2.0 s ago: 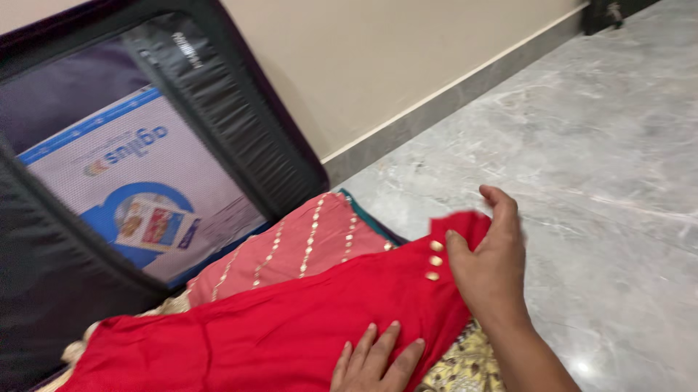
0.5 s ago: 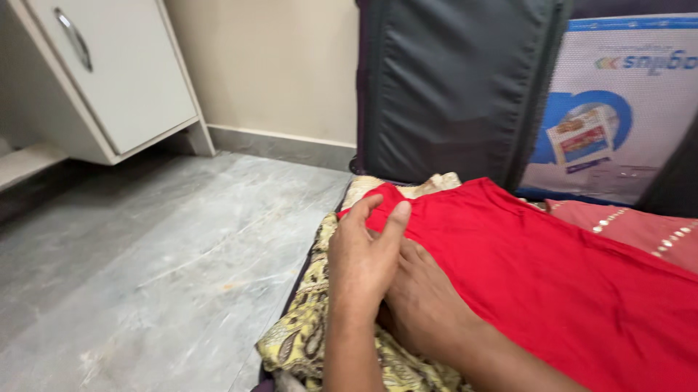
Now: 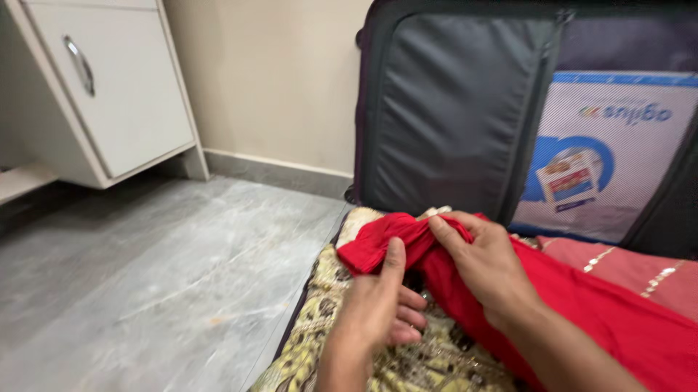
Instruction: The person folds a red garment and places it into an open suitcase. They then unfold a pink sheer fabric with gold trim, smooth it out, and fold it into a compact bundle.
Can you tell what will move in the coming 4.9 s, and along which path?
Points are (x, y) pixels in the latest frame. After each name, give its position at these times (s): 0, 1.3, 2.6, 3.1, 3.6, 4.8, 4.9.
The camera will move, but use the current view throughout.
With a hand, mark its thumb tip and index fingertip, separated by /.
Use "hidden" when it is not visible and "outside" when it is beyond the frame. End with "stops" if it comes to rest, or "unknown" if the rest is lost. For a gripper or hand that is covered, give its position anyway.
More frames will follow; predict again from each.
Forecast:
red garment: (545, 299) (509, 331) (556, 336) (622, 343) (675, 368) (610, 369) (632, 375)
left hand: (390, 237)/(415, 297) (423, 254)/(394, 225) outside/(594, 371) outside outside outside outside
right hand: (435, 220)/(422, 223) (399, 378)/(387, 348) outside outside outside outside outside

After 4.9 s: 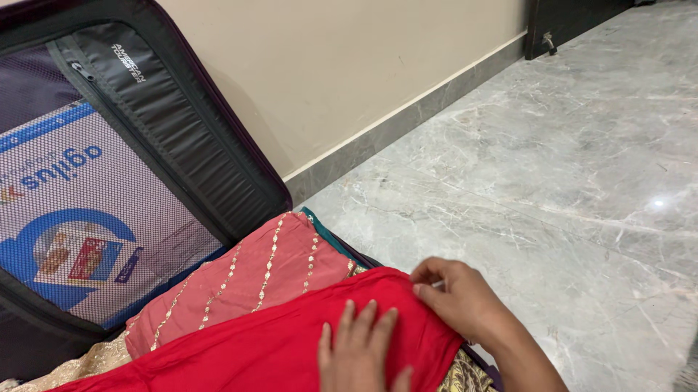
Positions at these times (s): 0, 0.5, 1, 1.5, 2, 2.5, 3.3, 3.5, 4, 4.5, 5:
red garment: (273, 348) (269, 352) (267, 349) outside outside outside outside outside outside outside outside
left hand: (404, 372)/(386, 312) (449, 388)/(387, 305) (430, 370)/(378, 306) (273, 369)/(285, 335) outside/(210, 380) outside/(176, 391) outside outside outside outside outside
right hand: (410, 288)/(411, 282) (392, 303)/(399, 274) (395, 292)/(415, 284) (280, 332)/(273, 304) (285, 361)/(285, 337) outside/(267, 359) outside/(274, 370) outside/(284, 361) outside outside outside

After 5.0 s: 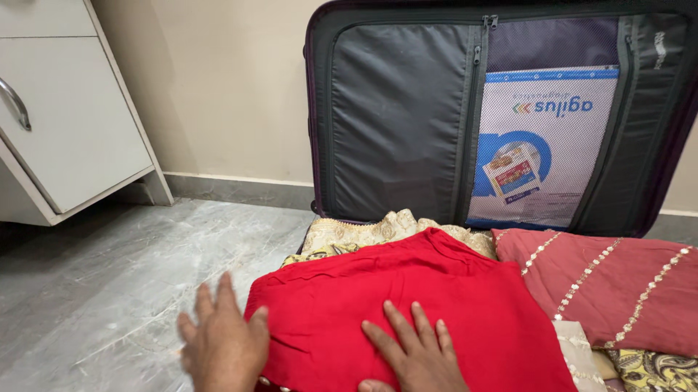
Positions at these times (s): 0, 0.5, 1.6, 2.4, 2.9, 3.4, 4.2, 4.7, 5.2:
red garment: (398, 316) (389, 315) (389, 314) (467, 336) (467, 337) (469, 339) (489, 354) (492, 377) (489, 383)
left hand: (264, 305)/(228, 267) (385, 314)/(356, 286) outside/(546, 362) (557, 375)/(524, 317) (470, 371)/(438, 309) (461, 369)/(434, 312) (372, 330)/(349, 302) (339, 307)/(323, 286) (325, 313)/(305, 300)
right hand: (364, 387)/(371, 323) (394, 349)/(414, 298) (513, 308)/(503, 295) (564, 334)/(562, 301) (509, 290)/(517, 264) (498, 286)/(517, 253) outside/(356, 364) outside/(324, 385) outside

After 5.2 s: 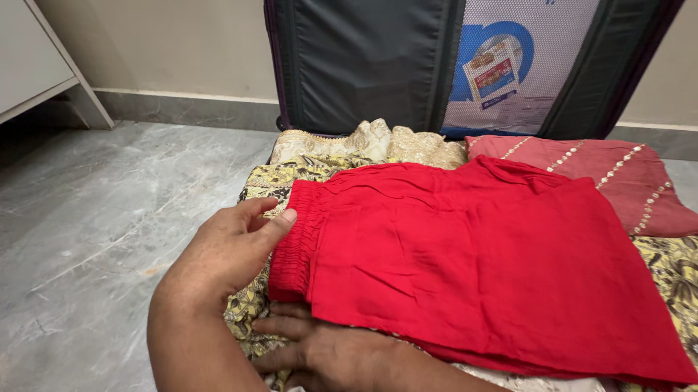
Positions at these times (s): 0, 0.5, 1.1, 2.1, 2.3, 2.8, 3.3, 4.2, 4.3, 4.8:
red garment: (464, 261) (455, 258) (461, 257) (451, 255) (451, 253) (450, 249) (451, 222) (418, 220) (393, 217) (367, 220)
left hand: (294, 212)/(271, 206) (295, 221)/(275, 216) (357, 209)/(338, 190) (432, 219)/(423, 205) (447, 227)/(441, 217) (440, 245)/(432, 211) (429, 248)/(417, 204) (342, 157)/(363, 169) (296, 157)/(341, 173) (317, 189)/(314, 166)
right hand: (296, 387)/(254, 367) outside (366, 305)/(360, 306) (403, 263)/(425, 218) (413, 262)/(428, 221) (430, 277)/(461, 226) (564, 249)/(607, 216) (477, 166)/(494, 138) (403, 167)/(423, 120) (425, 231)/(420, 219)

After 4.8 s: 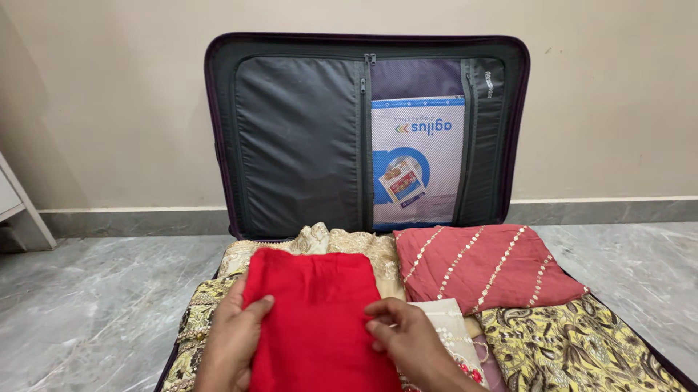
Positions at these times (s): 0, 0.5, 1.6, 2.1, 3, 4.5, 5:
red garment: (316, 321) (314, 333) (286, 310) (351, 205) (381, 296) (389, 307) (395, 300)
left hand: (268, 296)/(265, 272) (350, 307)/(322, 285) (262, 287)/(264, 268) (303, 174)/(292, 154) (364, 279)/(341, 251) (384, 311)/(345, 275) (378, 314)/(339, 283)
right hand: (368, 326)/(364, 313) (365, 343)/(381, 330) (338, 379)/(318, 342) (436, 210)/(400, 189) (407, 321)/(417, 301) (408, 308)/(419, 275) (410, 305)/(420, 273)

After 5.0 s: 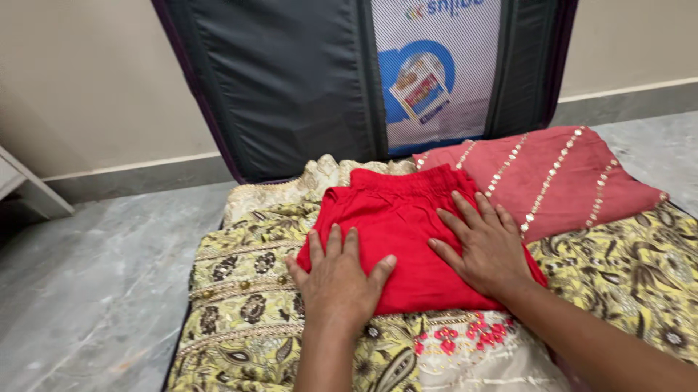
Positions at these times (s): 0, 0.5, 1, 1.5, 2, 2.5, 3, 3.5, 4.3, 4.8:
red garment: (414, 242) (423, 245) (423, 245) (423, 245) (423, 245) (423, 245) (423, 245) (423, 245) (440, 247) (409, 223)
left hand: (394, 260)/(348, 229) (313, 259)/(269, 237) (251, 305)/(214, 281) (256, 314)/(221, 313) (171, 284)/(169, 309) (236, 286)/(212, 298) (331, 272)/(291, 256) (361, 248)/(323, 227) (313, 254)/(294, 252) (304, 247)/(296, 255)
right hand: (433, 245)/(443, 208) (413, 224)/(430, 179) (215, 279)/(208, 247) (218, 294)/(226, 264) outside/(167, 352) outside/(208, 371) outside/(207, 384) (333, 343)/(338, 266) (368, 283)/(395, 243) (334, 166)/(330, 169)

